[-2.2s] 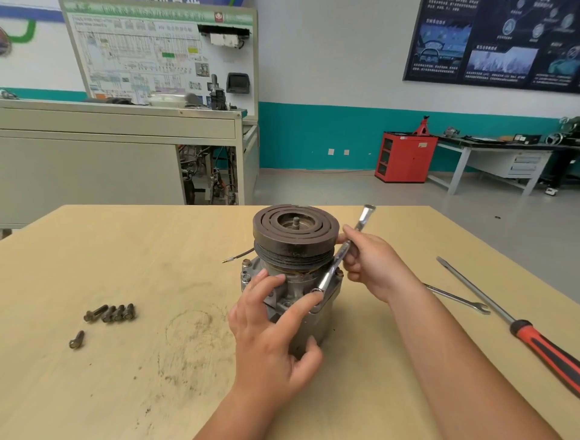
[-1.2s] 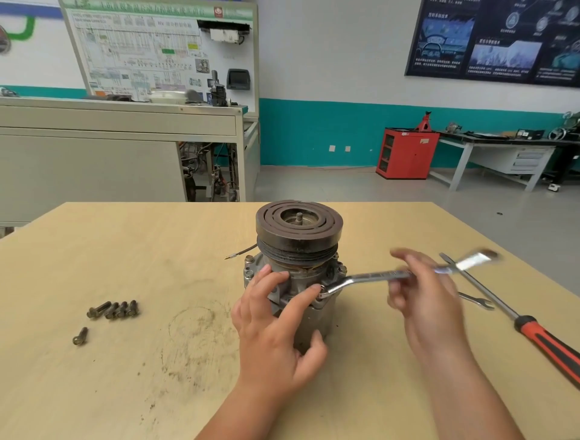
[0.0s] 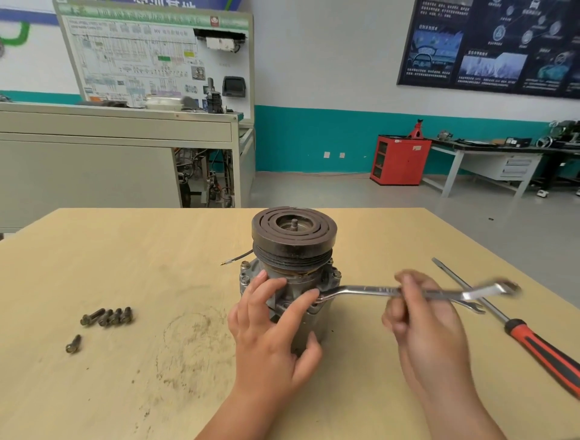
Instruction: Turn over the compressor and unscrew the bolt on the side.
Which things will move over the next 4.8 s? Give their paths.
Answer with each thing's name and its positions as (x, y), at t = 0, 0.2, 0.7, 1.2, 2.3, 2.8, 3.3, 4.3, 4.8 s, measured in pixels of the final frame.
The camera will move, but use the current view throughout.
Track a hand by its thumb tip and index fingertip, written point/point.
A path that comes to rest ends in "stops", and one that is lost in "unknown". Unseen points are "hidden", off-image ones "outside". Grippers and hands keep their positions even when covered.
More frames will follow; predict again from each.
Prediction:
long offset ring wrench: (417, 293) (347, 251) (438, 338) (410, 293) (416, 366) (351, 243) (426, 334) (431, 300) (420, 347)
left hand: (310, 329)/(315, 288) (310, 332)/(319, 285) (307, 332)/(297, 276) (306, 328)/(310, 283) (306, 328)/(309, 278) (305, 332)/(310, 279) (305, 331)/(302, 277) (304, 331)/(298, 271) (306, 331)/(311, 280)
right hand: (399, 265)/(386, 279) (346, 246)/(332, 258) (432, 306)/(392, 312) (408, 272)/(383, 288) (412, 359)/(364, 333) (352, 223)/(341, 232) (394, 324)/(381, 313) (433, 283)/(408, 293) (397, 329)/(374, 325)

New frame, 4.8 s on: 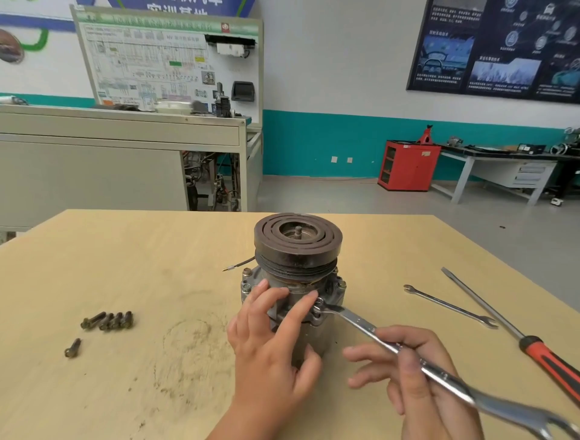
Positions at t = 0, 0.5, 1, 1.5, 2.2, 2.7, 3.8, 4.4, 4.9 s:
metal compressor with pulley: (295, 279) (294, 280) (295, 278) (295, 279) (295, 279) (295, 281) (293, 292) stops
long offset ring wrench: (430, 370) (380, 258) (432, 367) (434, 322) (442, 363) (375, 275) hidden (401, 337) (401, 337)
dark flange bolt: (317, 309) (317, 309) (317, 309) (317, 309) (317, 309) hidden (321, 307) (198, 356) (90, 349)
left hand: (308, 343)/(314, 290) (306, 345)/(303, 285) (305, 345)/(307, 285) (301, 344)/(312, 293) (303, 343)/(301, 282) (303, 347)/(318, 298) (343, 377)/(343, 311) (232, 425)/(205, 337) (50, 412)/(25, 383)
right hand: (405, 349)/(380, 344) (385, 240)/(376, 249) (402, 340)/(383, 332) (418, 285)/(388, 307) (422, 348)/(396, 331) (379, 269)/(365, 278) (353, 313)/(348, 305) (193, 367)/(175, 357) (84, 347)/(92, 333)

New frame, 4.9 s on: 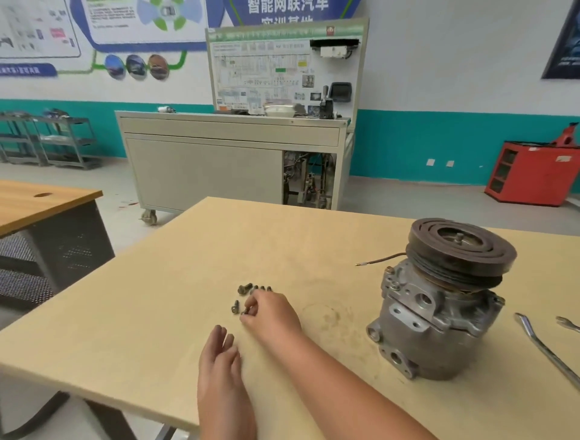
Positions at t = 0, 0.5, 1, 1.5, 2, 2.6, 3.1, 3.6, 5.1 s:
long offset ring wrench: (550, 353) (550, 353) (568, 397) outside outside outside outside outside outside
left hand: (230, 351)/(216, 325) outside/(523, 410) (533, 388)/(494, 331) (438, 302)/(425, 279) (406, 292)/(405, 267) (499, 345)/(484, 319) (492, 340)/(488, 318) (441, 303)/(401, 256) (450, 310)/(393, 266)
right hand: (244, 308)/(246, 298) outside (534, 362)/(522, 330) outside outside outside/(536, 361) outside outside outside

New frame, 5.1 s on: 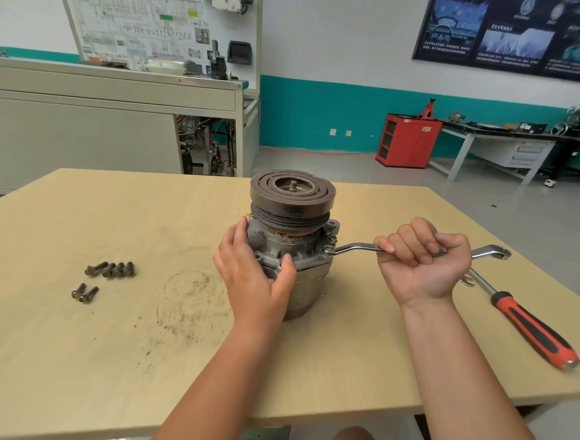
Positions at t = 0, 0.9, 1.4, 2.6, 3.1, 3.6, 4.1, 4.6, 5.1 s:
long offset ring wrench: (419, 250) (422, 254) (413, 253) (407, 251) (395, 240) (398, 248) (385, 235) (407, 239) (332, 319)
left hand: (286, 251)/(245, 219) (335, 248)/(353, 218) (341, 252)/(359, 221) (278, 244)/(282, 212) (285, 247)/(284, 226) (270, 247)/(278, 221) (265, 246)/(277, 223) (259, 237)/(253, 196) (327, 274)/(339, 266)
right hand: (434, 234)/(431, 248) (401, 244)/(385, 263) (388, 238)/(404, 256) (370, 236)/(406, 261) (358, 226)/(386, 249) (353, 243)/(393, 267) (364, 246)/(386, 245) (399, 233)/(399, 253) (291, 345)/(292, 339)

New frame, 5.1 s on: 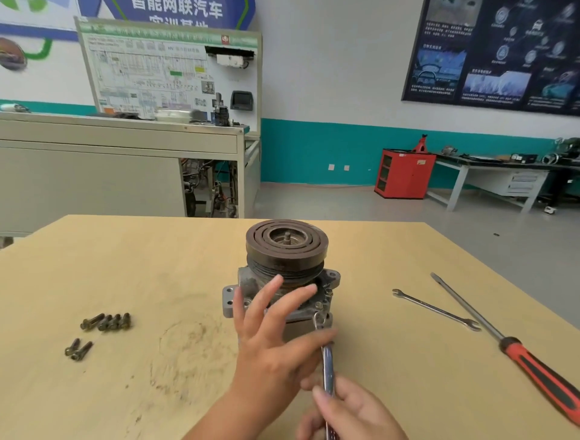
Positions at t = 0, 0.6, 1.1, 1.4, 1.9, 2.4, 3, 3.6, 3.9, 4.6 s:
long offset ring wrench: (328, 381) (350, 376) (392, 372) (373, 269) (428, 359) (423, 331) (430, 334) (372, 280) (413, 289) (384, 280)
left hand: (323, 329)/(334, 321) (314, 301)/(325, 298) (313, 327)/(328, 300) (310, 330)/(327, 293) (300, 325)/(310, 292) (308, 321)/(315, 297) (313, 321)/(307, 281) (317, 322)/(319, 297) (317, 326)/(312, 280) (316, 324)/(320, 299)
right hand: (285, 412)/(287, 405) (352, 369)/(349, 394) (367, 376)/(357, 343) (375, 258)/(364, 263) (456, 373)/(392, 329) (411, 299)/(380, 307) (444, 332)/(400, 318) (385, 276)/(367, 278) (434, 278)/(411, 286) (384, 270)/(373, 274)

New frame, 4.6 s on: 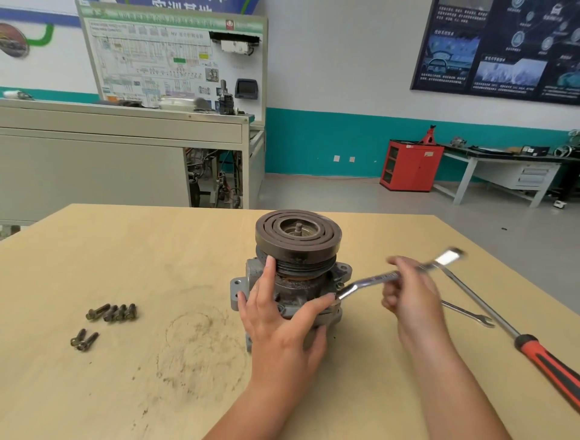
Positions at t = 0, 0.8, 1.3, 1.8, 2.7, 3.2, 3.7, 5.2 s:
long offset ring wrench: (399, 275) (417, 362) (430, 307) (451, 320) (443, 328) (441, 332) (428, 310) (427, 318)
left hand: (327, 319)/(332, 293) (326, 323)/(318, 280) (326, 328)/(328, 294) (303, 306)/(269, 267) (322, 316)/(331, 292) (317, 316)/(325, 288) (317, 317)/(326, 295) (316, 316)/(312, 279)
right hand: (398, 265)/(387, 268) (389, 342)/(374, 332) (427, 283)/(400, 303) (463, 287)/(408, 299) (426, 280)/(376, 300) (475, 306)/(393, 310) (423, 270)/(382, 290) (433, 293)/(391, 303)

